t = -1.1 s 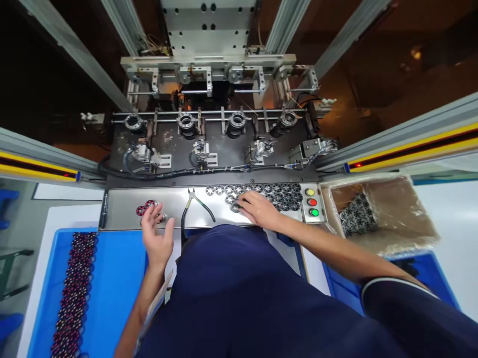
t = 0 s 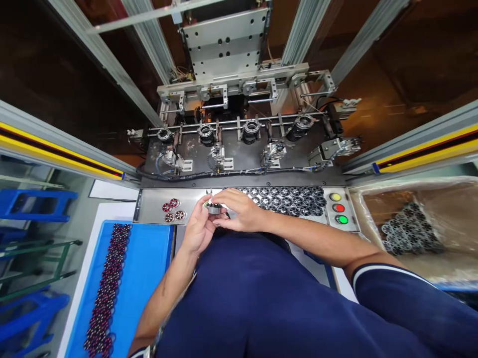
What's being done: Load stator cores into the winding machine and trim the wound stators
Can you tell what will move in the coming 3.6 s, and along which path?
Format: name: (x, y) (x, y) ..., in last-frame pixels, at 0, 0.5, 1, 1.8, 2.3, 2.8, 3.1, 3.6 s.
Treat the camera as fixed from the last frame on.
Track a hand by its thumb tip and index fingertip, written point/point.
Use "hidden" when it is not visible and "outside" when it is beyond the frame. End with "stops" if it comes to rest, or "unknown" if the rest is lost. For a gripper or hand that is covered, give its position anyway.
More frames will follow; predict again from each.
grey stator core: (214, 209) (209, 206) (209, 214) (205, 129) stops
left hand: (207, 204)/(211, 196) (204, 205)/(206, 200) (204, 217)/(207, 205) (195, 203)/(193, 201) (198, 201)/(196, 201) (199, 206)/(198, 204) (213, 212)/(213, 207) (246, 210)/(244, 207)
right hand: (214, 216)/(210, 206) (211, 208)/(208, 204) (213, 215)/(223, 226) (205, 129)/(206, 133) unknown

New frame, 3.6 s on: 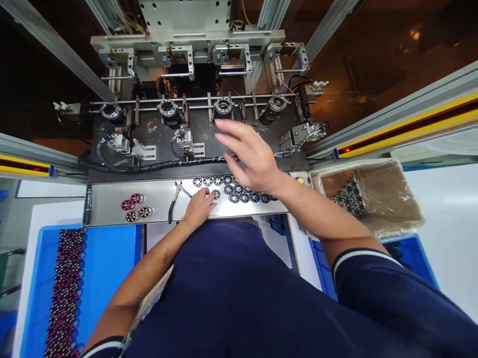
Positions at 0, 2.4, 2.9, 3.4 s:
grey stator core: (215, 195) (222, 107) stops
grey stator core: (235, 198) (228, 202) (194, 203) (189, 218)
left hand: (219, 200)/(218, 197) (231, 204)/(229, 204) (192, 209)/(176, 194) (194, 225)/(185, 207)
right hand: (224, 151)/(203, 140) (222, 108)/(221, 109) (205, 179)/(191, 155) (201, 230)/(187, 220)

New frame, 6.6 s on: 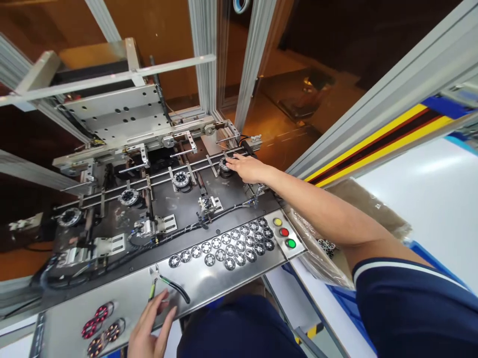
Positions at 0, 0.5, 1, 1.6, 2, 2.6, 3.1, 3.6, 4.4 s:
left hand: (173, 310)/(168, 290) (163, 323)/(157, 302) (158, 324)/(156, 305) (147, 347)/(144, 328) (136, 350)/(136, 329) outside (71, 232)/(72, 215) (40, 245)/(16, 224) (156, 313)/(155, 300)
right hand: (241, 170)/(227, 165) (201, 176)/(181, 181) (179, 184)/(165, 186) (156, 195)/(135, 199) (146, 197)/(131, 200) (259, 257)/(247, 242) (286, 259)/(287, 240) (283, 259)/(282, 245) (286, 247)/(285, 234)

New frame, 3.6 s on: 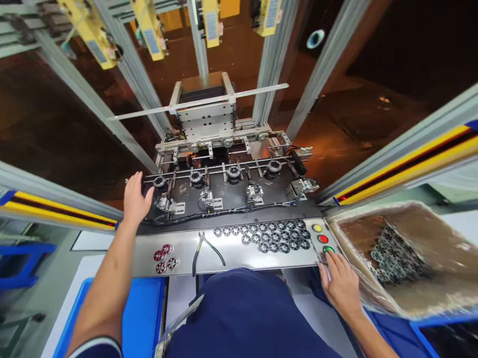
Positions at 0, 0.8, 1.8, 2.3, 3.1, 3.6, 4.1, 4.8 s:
left hand: (154, 189)/(147, 174) (200, 264)/(199, 257) (199, 246)/(203, 249) unknown
right hand: (319, 262)/(320, 249) (324, 252)/(325, 241) (323, 245)/(319, 234) unknown

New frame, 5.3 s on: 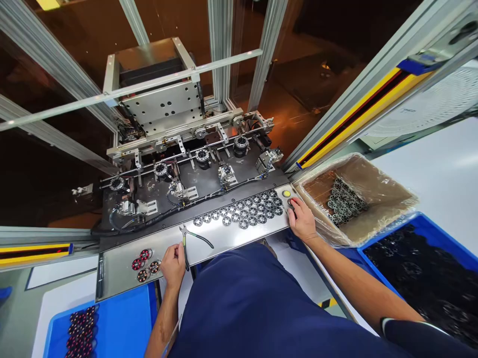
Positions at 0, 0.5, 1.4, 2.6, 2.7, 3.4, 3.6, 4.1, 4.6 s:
left hand: (180, 243)/(182, 246) (180, 243)/(181, 246) (184, 244)/(179, 241) (183, 243)/(180, 244) (183, 243)/(180, 245) (180, 243)/(182, 250) (182, 243)/(181, 248) (180, 244)/(183, 250) (176, 253)/(179, 257)

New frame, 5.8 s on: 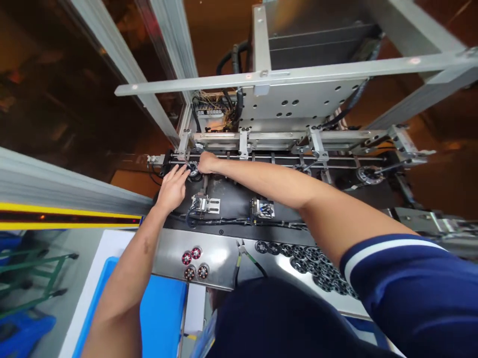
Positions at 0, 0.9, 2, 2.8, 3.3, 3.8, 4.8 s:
left hand: (182, 184)/(191, 169) (187, 187)/(192, 170) (240, 185)/(243, 169) (237, 192)/(245, 169) (253, 193)/(252, 166) (312, 193)/(311, 173) (356, 188)/(365, 170)
right hand: (189, 164)/(193, 159) (219, 181)/(222, 179) (247, 160)/(247, 158) (291, 174)/(293, 173) unknown

